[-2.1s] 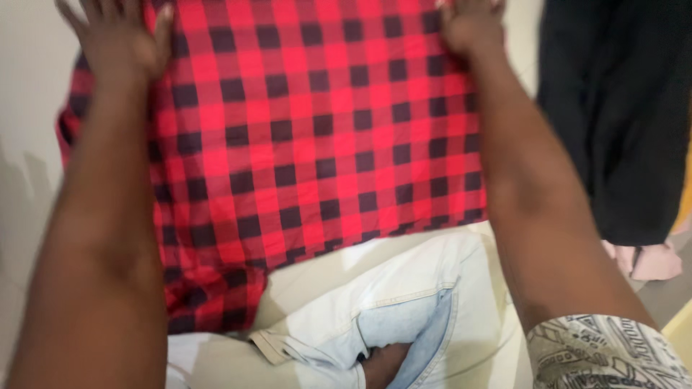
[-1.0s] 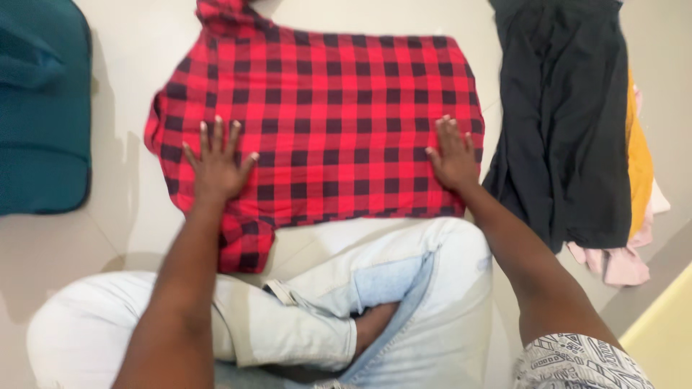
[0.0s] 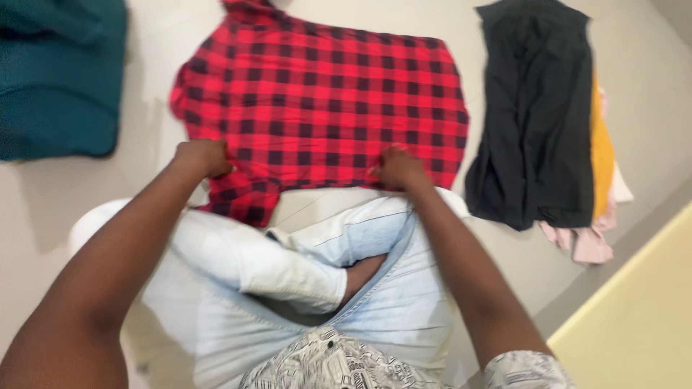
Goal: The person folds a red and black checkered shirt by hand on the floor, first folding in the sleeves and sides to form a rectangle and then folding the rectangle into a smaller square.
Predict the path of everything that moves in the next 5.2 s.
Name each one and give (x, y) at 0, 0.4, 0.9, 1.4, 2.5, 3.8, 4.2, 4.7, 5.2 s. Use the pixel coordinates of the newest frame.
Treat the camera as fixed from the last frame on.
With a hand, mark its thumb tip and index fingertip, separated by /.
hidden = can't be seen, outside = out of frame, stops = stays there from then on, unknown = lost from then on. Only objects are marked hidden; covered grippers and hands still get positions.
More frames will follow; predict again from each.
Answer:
red and black checkered shirt: (322, 106) (310, 102) (312, 114) (300, 105) (307, 105) (297, 111) (279, 110) (315, 108) (300, 102)
left hand: (234, 169)/(222, 146) (241, 221)/(223, 191) (242, 175)/(240, 167) (245, 208)/(232, 187) (252, 174)/(233, 140) (297, 244)/(306, 212) (150, 141)/(141, 134) (174, 126)/(162, 127) (234, 101)/(218, 77)
right hand: (373, 171)/(390, 149) (342, 195)/(347, 158) (333, 196)/(339, 178) (264, 224)/(259, 205) (300, 150)/(287, 152) (312, 175)/(293, 187) (234, 249)/(230, 198) (391, 136)/(396, 127) (411, 110)/(422, 95)

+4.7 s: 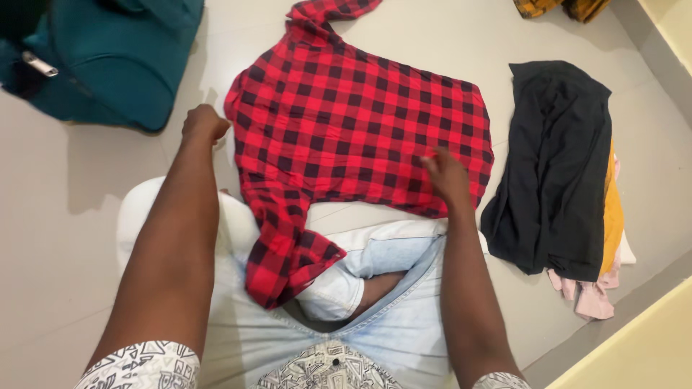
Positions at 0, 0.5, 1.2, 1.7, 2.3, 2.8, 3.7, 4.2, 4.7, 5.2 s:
red and black checkered shirt: (359, 128) (341, 121) (340, 123) (350, 120) (354, 122) (357, 122) (355, 118) (338, 113) (337, 118) (349, 123)
left hand: (230, 122)/(217, 121) (285, 110)/(273, 87) (260, 109)/(252, 88) (219, 162)/(235, 141) (247, 156)/(255, 152) (253, 129)/(257, 126) (236, 115)/(244, 114) (228, 119)/(219, 123) (221, 135)/(214, 139) (221, 107)/(218, 124)
right hand: (424, 162)/(427, 156) (434, 145)/(445, 134) (437, 159)/(446, 151) (419, 210)/(424, 200) (433, 198)/(434, 195) (449, 202)/(445, 199) (459, 177)/(458, 173) (455, 160)/(462, 151) (457, 167)/(461, 164) (460, 171)/(467, 168)

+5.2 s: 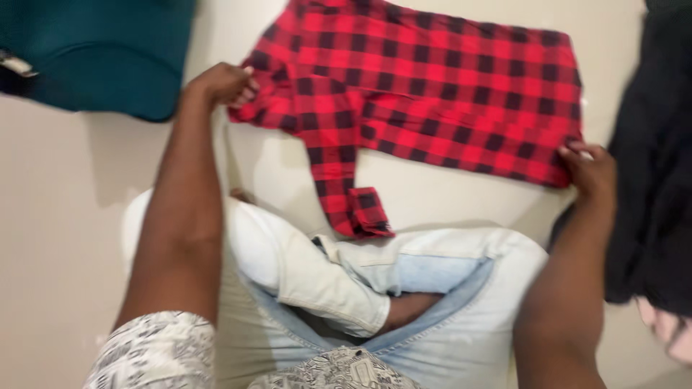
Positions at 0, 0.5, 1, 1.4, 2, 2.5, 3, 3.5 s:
red and black checkered shirt: (405, 89) (403, 87) (400, 85) (389, 87) (397, 80) (391, 89) (378, 108) (343, 119)
left hand: (252, 71)/(250, 93) (243, 121)/(234, 113) (252, 122)/(245, 114) (258, 118)/(253, 109) (270, 99)/(264, 85) (275, 91)/(268, 77) (314, 127)/(306, 104) (360, 144)/(365, 98)
right hand: (558, 150)/(569, 146) (551, 165)/(562, 154) (557, 151)/(572, 141) (549, 143)/(559, 133) (550, 140)/(561, 130) (489, 146)/(495, 137) (397, 187)/(389, 175) (464, 145)/(449, 106)

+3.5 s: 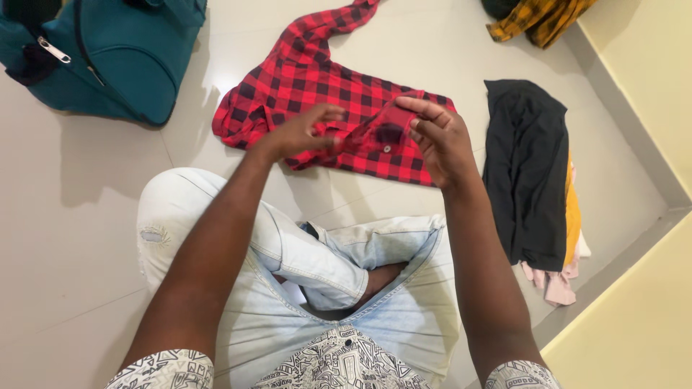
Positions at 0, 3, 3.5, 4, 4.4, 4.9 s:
red and black checkered shirt: (330, 117) (341, 124) stops
left hand: (337, 138)/(336, 113) (296, 127)/(299, 115) (279, 114)/(285, 111) (285, 107)/(281, 98) (277, 155)/(273, 147) (306, 117)/(303, 103)

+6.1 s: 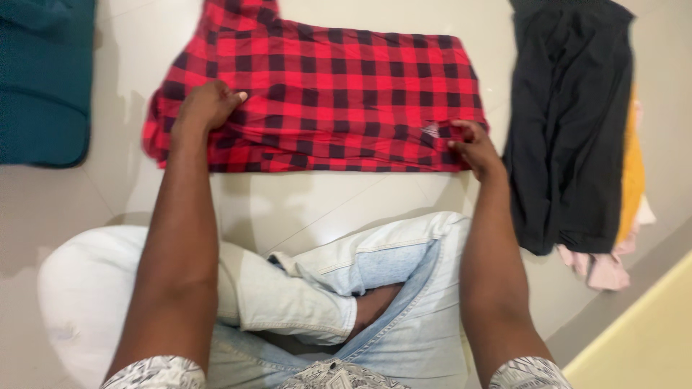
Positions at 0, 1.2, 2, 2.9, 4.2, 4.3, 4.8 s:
left hand: (245, 96)/(228, 102) (212, 111)/(216, 100) (209, 128)/(214, 124) (219, 160)/(220, 152) (288, 106)/(279, 99) (287, 106)/(272, 100) (280, 112)/(269, 96)
right hand: (452, 147)/(453, 123) (446, 148)/(447, 134) (445, 151)/(442, 137) (448, 148)/(448, 136) stops

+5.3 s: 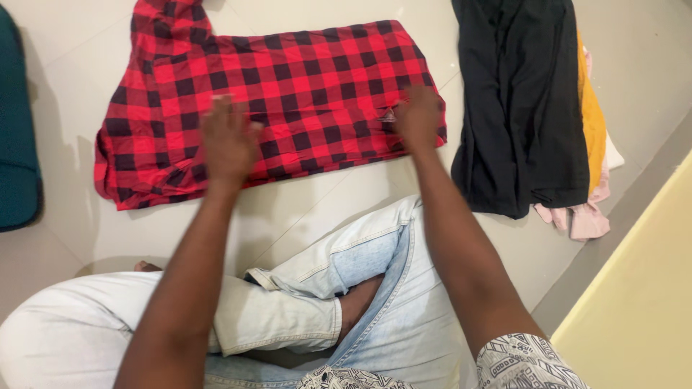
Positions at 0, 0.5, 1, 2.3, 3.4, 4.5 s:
red and black checkered shirt: (270, 106) (272, 106) (271, 110) (266, 113) (278, 133) (282, 133)
left hand: (257, 126)/(242, 103) (242, 149)/(215, 120) (218, 154)/(190, 128) (268, 159)/(247, 126) (141, 211)/(132, 199) (110, 188)/(98, 177)
right hand: (396, 110)/(402, 97) (331, 134)/(332, 103) (330, 134)/(330, 104) (407, 105)/(423, 83) (385, 158)/(384, 148) (394, 171)/(407, 168)

